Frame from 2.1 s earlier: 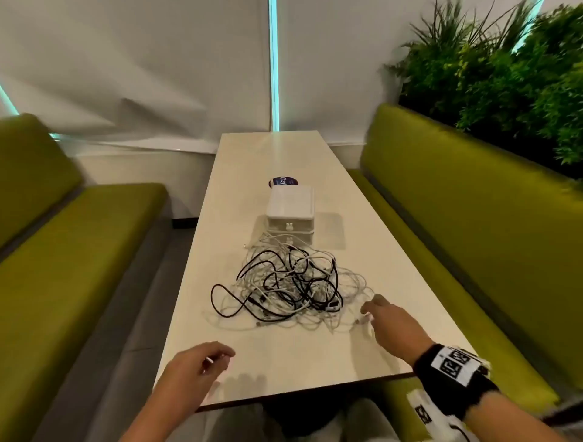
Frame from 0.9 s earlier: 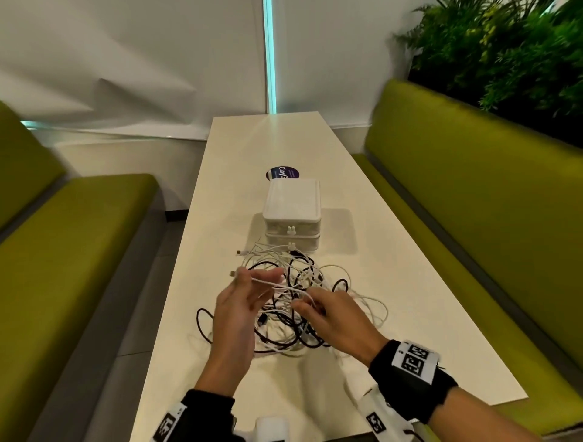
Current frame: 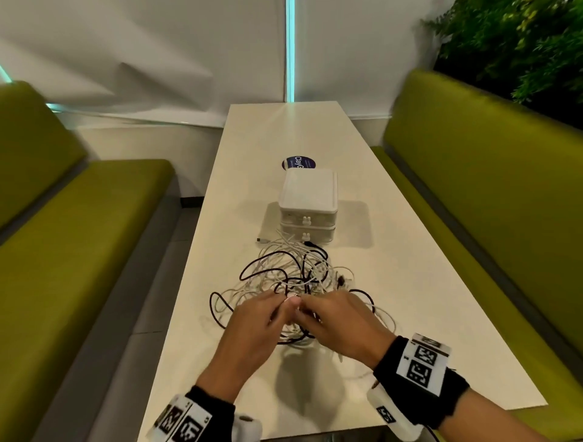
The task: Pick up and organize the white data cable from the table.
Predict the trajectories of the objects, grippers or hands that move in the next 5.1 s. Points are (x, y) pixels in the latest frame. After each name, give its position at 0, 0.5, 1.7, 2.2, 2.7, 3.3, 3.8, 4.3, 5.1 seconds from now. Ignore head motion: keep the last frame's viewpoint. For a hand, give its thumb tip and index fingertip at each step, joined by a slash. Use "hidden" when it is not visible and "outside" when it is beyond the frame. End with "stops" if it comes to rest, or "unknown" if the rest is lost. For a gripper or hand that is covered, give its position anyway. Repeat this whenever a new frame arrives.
white data cable: (291, 298) (260, 278) (233, 261) (246, 268) (229, 283) (218, 269) (285, 299) (221, 270) (235, 289)
left hand: (294, 300)/(289, 320) (217, 257)/(236, 260) (311, 290)/(320, 280) (252, 261)/(250, 288) (304, 294)/(302, 297) (205, 257)/(219, 270) (313, 302)/(310, 287) (236, 260)/(238, 291) (253, 285)/(256, 308)
right hand: (292, 314)/(304, 315) (300, 298)/(321, 314) (307, 298)/(315, 308) (310, 297)/(327, 310) (303, 296)/(314, 306) (311, 289)/(329, 305) (308, 304)/(320, 313) (310, 304)/(328, 314) (294, 311)/(311, 322)

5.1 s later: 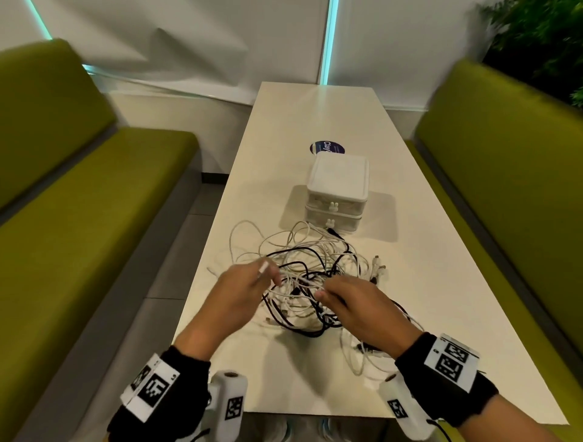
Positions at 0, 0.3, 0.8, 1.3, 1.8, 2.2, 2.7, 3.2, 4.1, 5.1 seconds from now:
white data cable: (260, 264) (213, 249) (122, 250) (156, 260) (194, 300) (193, 308) (193, 316) (192, 317) (161, 311) (181, 324)
white data cable: hidden hidden hidden (283, 287) (279, 280) (276, 273) (267, 281) (272, 309) (271, 294) (286, 292)
left hand: (278, 263)/(279, 286) (210, 250)/(222, 263) (109, 243)/(122, 246) (162, 250)/(177, 264) (270, 259)/(287, 254) (279, 270)/(306, 276) (278, 263)/(307, 271) (284, 266)/(310, 272) (236, 233)/(264, 281) (278, 285)/(300, 251)
right hand: (316, 294)/(332, 307) (309, 294)/(326, 306) (283, 317)/(277, 322) (270, 319)/(279, 321) (271, 279)/(268, 280) (286, 286)/(272, 272) (280, 301)/(271, 295) (274, 302)/(269, 302) (287, 295)/(303, 306) (288, 291)/(305, 301)

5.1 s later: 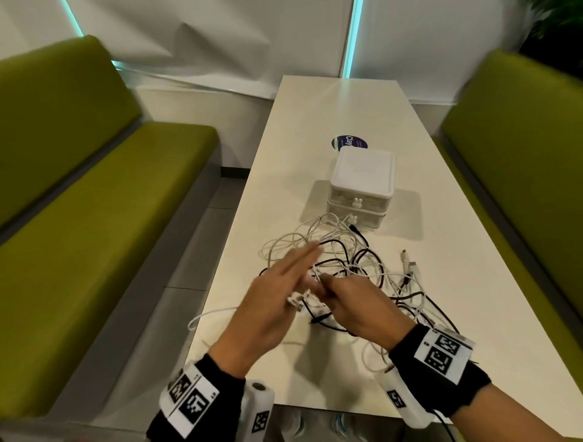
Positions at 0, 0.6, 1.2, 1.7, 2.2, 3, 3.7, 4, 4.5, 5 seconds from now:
white data cable: (208, 314) (189, 318) (189, 318) (206, 326) (190, 322) (189, 314) (198, 317) (190, 317) (196, 315) (192, 311)
white data cable: (310, 287) (301, 271) (290, 266) (314, 301) (292, 268) (292, 261) (312, 296) (298, 271) (317, 301) (297, 271)
left hand: (302, 280)/(325, 246) (285, 247)/(292, 272) (251, 235)/(265, 223) (302, 289)/(321, 283) (263, 239)/(280, 240) (257, 248)/(272, 268) (310, 280)/(308, 305) (274, 243)/(285, 263) (309, 307)/(327, 306) (276, 250)/(285, 262)
right hand: (311, 286)/(328, 297) (318, 286)/(336, 300) (316, 279)/(330, 292) (316, 303)/(322, 305) (326, 283)/(332, 295) (326, 284)/(337, 301) (318, 303)/(337, 316) (328, 292)/(348, 314) (323, 301)/(343, 320) (322, 290)/(331, 303)

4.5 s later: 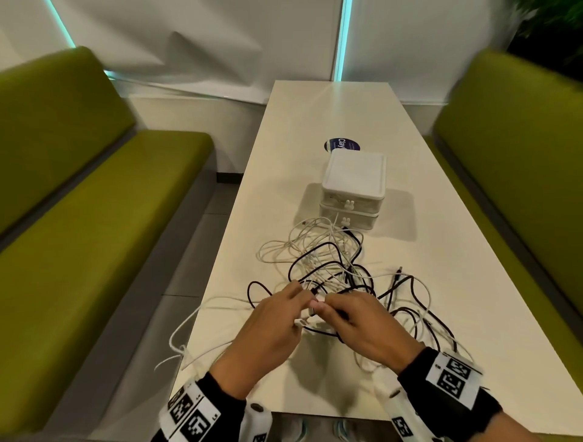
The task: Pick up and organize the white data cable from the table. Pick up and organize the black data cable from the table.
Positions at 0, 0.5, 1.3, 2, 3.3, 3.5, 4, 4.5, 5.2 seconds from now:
white data cable: (187, 324) (180, 320) (97, 331) (216, 273) (192, 335) (190, 216) (208, 313) (181, 313) (194, 328)
white data cable: (310, 305) (288, 276) (183, 265) (222, 266) (233, 227) (196, 206) (306, 289) (235, 245) (271, 266)
black data cable: (323, 273) (323, 273) (323, 273) (301, 280) (305, 275) (290, 267) (323, 303) (289, 272) (303, 278)
left hand: (302, 311)/(320, 311) (265, 256)/(276, 267) (160, 268)/(174, 260) (230, 246)/(268, 279) (232, 203)/(279, 248) (217, 175)/(255, 228) (329, 279)/(313, 309) (249, 226)/(272, 241) (290, 248)/(287, 280)
right hand: (315, 305)/(336, 324) (314, 295)/(324, 307) (308, 299)/(300, 299) (315, 278)/(319, 278) (309, 299)/(336, 323) (313, 302)/(340, 325) (315, 308)/(334, 318) (329, 294)/(345, 316) (323, 291)/(334, 310)

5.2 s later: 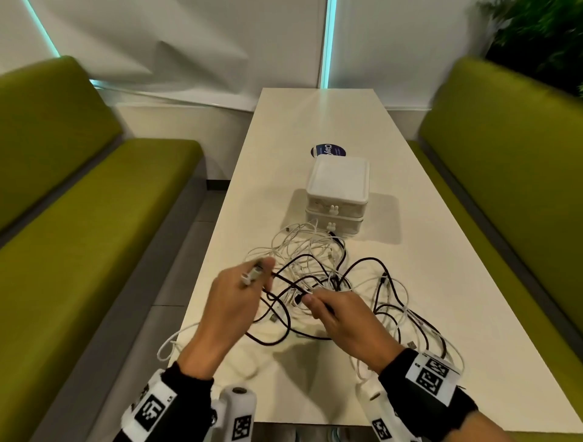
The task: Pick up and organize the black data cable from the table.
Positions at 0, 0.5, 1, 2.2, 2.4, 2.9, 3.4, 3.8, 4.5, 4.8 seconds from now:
white data cable: (173, 339) (187, 264) (185, 349) (165, 341) (161, 346) (181, 353) (174, 349) (160, 347) (190, 346) (182, 348)
white data cable: (252, 273) (191, 257) (208, 348) (241, 277) (219, 270) (206, 350) (270, 294) (208, 264) (208, 337) (252, 267)
black data cable: (287, 284) (256, 287) (262, 285) (283, 282) (268, 281) (254, 285) (293, 296) (261, 282) (234, 287) (288, 263)
left hand: (271, 255)/(269, 287) (200, 237)/(224, 245) (288, 304)/(307, 291) (251, 266)/(262, 282) (228, 253)/(241, 273) (292, 294)/(312, 255) (267, 292)/(291, 289) (220, 247)/(232, 252) (278, 295)/(298, 284) (247, 265)/(268, 261)
right hand: (306, 297)/(318, 316) (307, 294)/(330, 314) (302, 301)/(317, 317) (308, 303)/(326, 316) (307, 300)/(324, 314) (305, 306)/(317, 317) (304, 308)/(320, 318) (312, 301)/(330, 313) (315, 296)/(319, 301) (319, 274)/(334, 278)

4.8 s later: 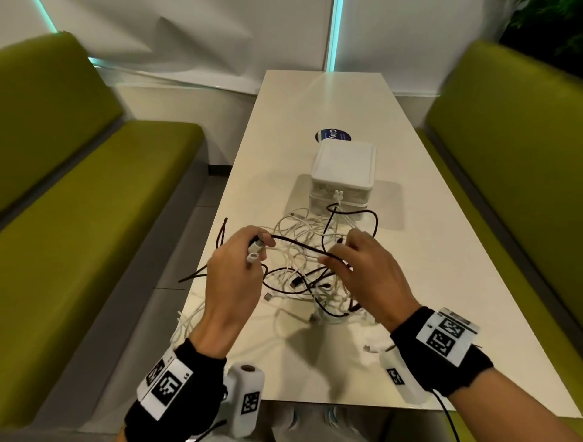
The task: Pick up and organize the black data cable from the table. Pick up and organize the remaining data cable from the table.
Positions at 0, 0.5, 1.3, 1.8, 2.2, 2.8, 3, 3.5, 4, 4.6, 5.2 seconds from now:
white data cable: (185, 326) (207, 252) (227, 250) (164, 249) (71, 311) outside outside (164, 259) (167, 326) (174, 324) (175, 334)
white data cable: (255, 249) hidden hidden hidden (98, 325) hidden hidden hidden hidden (203, 324) hidden
black data cable: (291, 246) (266, 255) (286, 253) (230, 265) (156, 272) (126, 294) (155, 283) (223, 276) (246, 293) (232, 285) (261, 280)
white data cable with metal USB plug: hidden hidden hidden (307, 319) (269, 295) (261, 292) (263, 292) (267, 293) (268, 258) (284, 258) (276, 258)
left hand: (250, 247)/(272, 244) (202, 248)/(216, 230) (247, 224)/(262, 242) (184, 234)/(204, 236) (25, 198)/(50, 193) outside (15, 243)/(12, 212) (165, 243)/(186, 236) (244, 243)/(265, 251) (301, 256)/(295, 293) (250, 230)/(293, 241)
right hand: (322, 257)/(337, 262) (342, 272)/(344, 274) (348, 286)/(349, 286) (311, 283)/(313, 285) (279, 294)/(272, 291) (265, 295)/(267, 290) (267, 296)/(266, 287) (279, 291)/(271, 284) (270, 260)/(271, 263) (297, 269)/(294, 269) (285, 263)/(294, 279)

